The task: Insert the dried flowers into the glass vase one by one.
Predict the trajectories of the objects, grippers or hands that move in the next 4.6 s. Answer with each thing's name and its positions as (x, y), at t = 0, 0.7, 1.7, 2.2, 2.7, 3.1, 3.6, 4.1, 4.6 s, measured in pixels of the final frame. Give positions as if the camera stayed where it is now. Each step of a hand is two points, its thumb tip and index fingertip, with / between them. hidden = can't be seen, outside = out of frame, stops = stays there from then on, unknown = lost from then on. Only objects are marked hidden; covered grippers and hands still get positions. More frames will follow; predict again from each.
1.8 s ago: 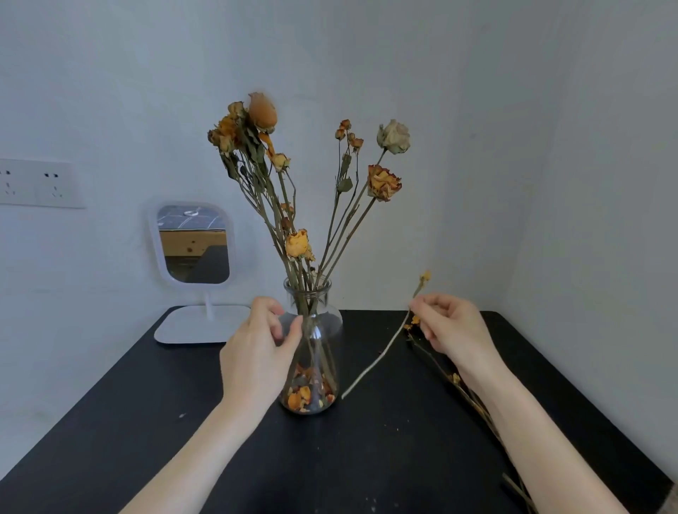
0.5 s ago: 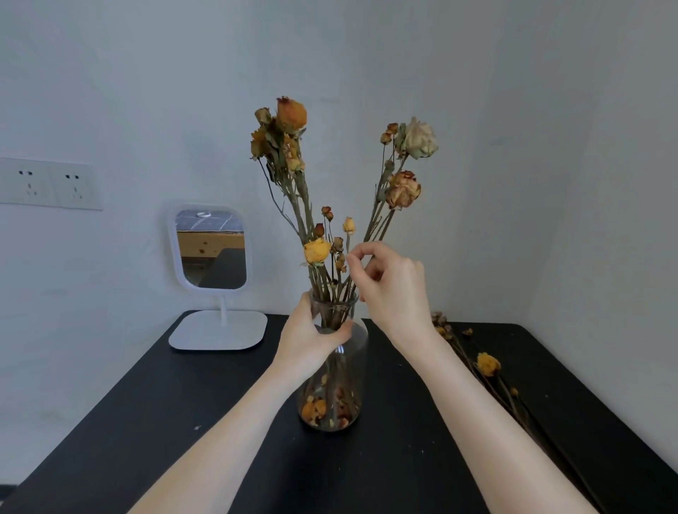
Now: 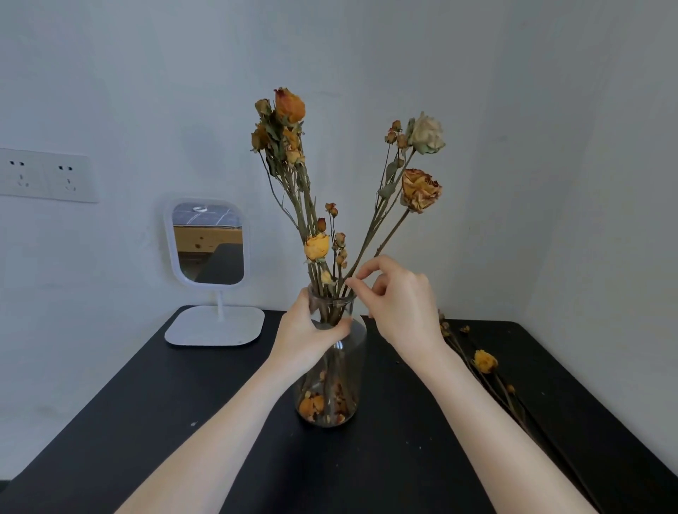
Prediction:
long stem with small dark red flower: hidden (504, 425) (504, 427) (495, 395) (493, 314) (369, 234) (253, 80) (332, 196) (356, 241)
large yellow dried rose: (532, 427) (532, 427) (579, 453) (606, 446) (599, 385) (538, 367) (493, 365) (495, 369) (503, 367)
left hand: (353, 318)/(333, 283) (357, 420)/(361, 410) (499, 411)/(488, 416) (487, 371)/(494, 385) (500, 315)/(506, 326) (388, 304)/(389, 306) (282, 128)/(302, 143) (343, 217)/(351, 223) (367, 244)/(364, 235)
right hand: (349, 275)/(359, 271) (513, 370)/(512, 371) (521, 431)/(524, 438) (536, 399)/(538, 413) (538, 341)/(535, 344) (485, 324)/(482, 322) (450, 318)/(452, 318) (453, 327)/(452, 325) (459, 327)/(459, 327)

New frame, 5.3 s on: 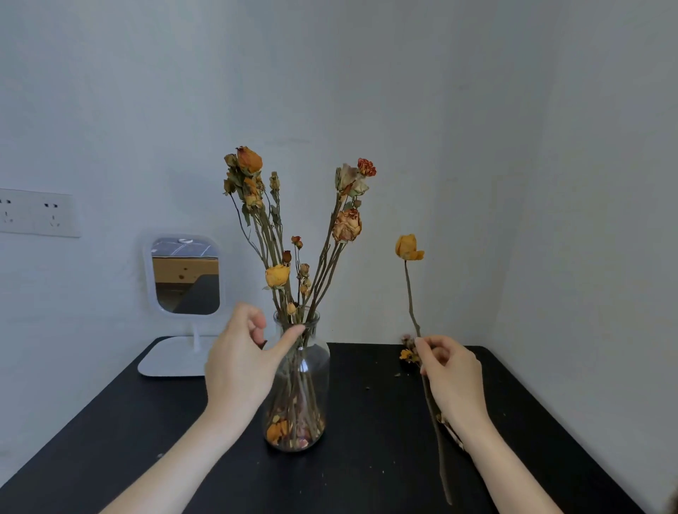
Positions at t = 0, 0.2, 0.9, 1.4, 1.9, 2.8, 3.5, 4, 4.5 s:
large yellow dried rose: (424, 371) (417, 335) (414, 278) (422, 235) (351, 235) (309, 289) (291, 318) stops
left hand: (302, 329)/(267, 327) (323, 340)/(276, 314) (306, 341)/(289, 316) (317, 340)/(295, 313) (314, 342)/(299, 316) (315, 346)/(299, 315) (314, 349)/(300, 320) (285, 359)/(258, 334) (441, 431)/(437, 425)
right hand: (417, 338)/(414, 338) (414, 317)/(410, 319) (399, 285)/(388, 287) (388, 251)/(376, 255) (330, 262)/(324, 259) (297, 289)/(301, 294) (287, 296)/(287, 290) (339, 338)/(344, 345) (493, 420)/(498, 426)

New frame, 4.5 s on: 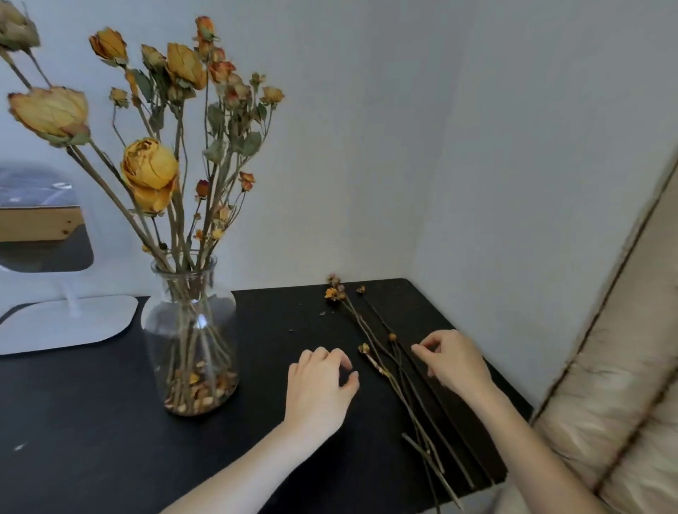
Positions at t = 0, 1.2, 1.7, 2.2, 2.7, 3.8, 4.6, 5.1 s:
stem with cluster of pink buds: (394, 366) (402, 352) (398, 348) (409, 310) (415, 285) (386, 254) (357, 256) (342, 254)
thin stem with small red bud: (413, 419) (413, 419) (413, 419) (377, 390) (375, 374) hidden outside (44, 92)
left hand: (361, 362)/(357, 356) (373, 356)/(360, 365) (391, 361)/(375, 367) (382, 348)/(381, 359) (366, 317)/(368, 319) (207, 255)/(221, 252) (78, 149)/(97, 156) (169, 134)/(177, 142)
right hand: (410, 344)/(414, 348) (405, 358)/(409, 364) (402, 351)/(405, 361) (413, 321)/(415, 330) (418, 303)/(414, 310) (384, 281)/(382, 288) (356, 281)/(356, 284) (343, 283)/(343, 285)

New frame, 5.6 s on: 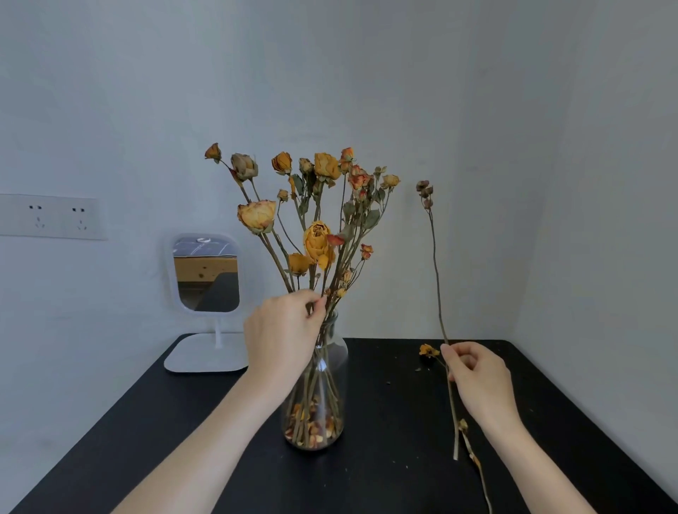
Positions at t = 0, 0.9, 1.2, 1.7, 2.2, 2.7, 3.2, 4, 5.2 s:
stem with cluster of pink buds: (441, 320) (456, 231) (472, 196) (458, 183) (417, 175) (344, 194) (342, 228) (311, 279) (285, 286)
thin stem with small red bud: (321, 313) (294, 334) stops
left hand: (325, 295)/(322, 292) (331, 341)/(298, 305) (331, 346)/(300, 306) (321, 346)/(301, 305) (327, 345)/(305, 305) (326, 351)/(312, 311) (326, 351)/(310, 315) stops
right hand: (442, 346)/(442, 350) (414, 271)/(404, 275) (407, 255)/(394, 258) (394, 249)/(381, 253) (353, 268)/(347, 276) (311, 290)/(311, 291) (314, 260)/(311, 270) (302, 285)/(304, 282) (410, 335)/(411, 338)

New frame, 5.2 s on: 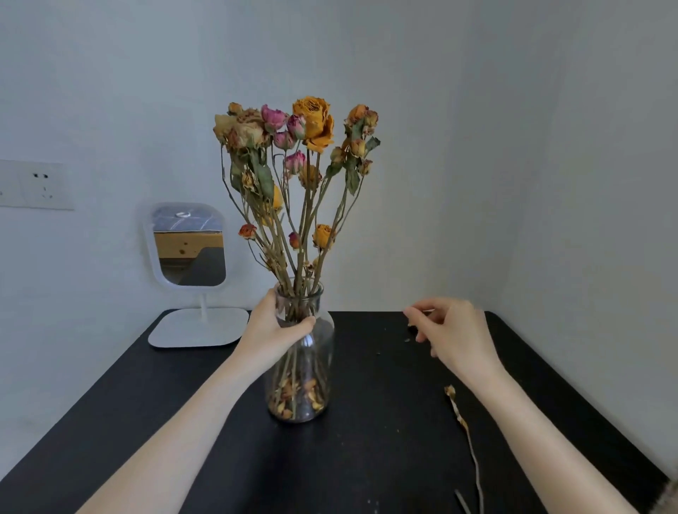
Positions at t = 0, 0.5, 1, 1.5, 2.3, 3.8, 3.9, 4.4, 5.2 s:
forked pale stem with small yellow bud: (475, 461) (487, 488) (494, 471) (431, 293) hidden (268, 233) (276, 230) (279, 224) (298, 226)
right hand: (405, 305)/(405, 308) (457, 428)/(479, 443) (457, 420)/(461, 430) (426, 272)/(422, 275) (354, 237)/(349, 237) (304, 252)/(300, 253) (310, 241)/(305, 245) (321, 235)/(322, 243) (334, 225)/(335, 228)

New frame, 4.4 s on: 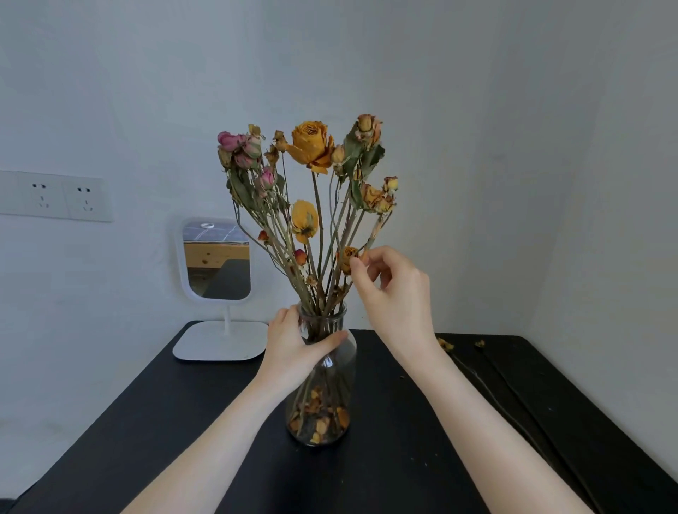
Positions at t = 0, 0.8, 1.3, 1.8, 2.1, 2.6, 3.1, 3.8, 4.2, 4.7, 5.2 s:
forked pale stem with small yellow bud: (356, 270) (365, 273) (324, 282) (318, 285) (316, 285) hidden hidden hidden hidden hidden hidden
long stem with small orange flower: (519, 424) (519, 424) (519, 424) (519, 424) (519, 424) (532, 442) (541, 456) (516, 427) (460, 358) (472, 231) (521, 173)
left hand: (345, 327)/(329, 306) (341, 330)/(319, 305) (341, 328)/(320, 306) (337, 330)/(316, 306) (336, 333)/(318, 307) (334, 332)/(311, 307) (332, 330)/(312, 308) (332, 332)/(314, 308) (335, 330)/(314, 304) (336, 330)/(306, 302) (337, 332)/(307, 300)
right hand: (354, 257)/(354, 264) (366, 246)/(367, 249) (318, 262)/(330, 279) (311, 268)/(320, 281) (308, 272)/(316, 279) (438, 335)/(444, 336) (521, 434)/(537, 431) (500, 401)/(502, 411) (454, 334)/(451, 334) (453, 258)/(442, 260) (477, 218)/(467, 225)

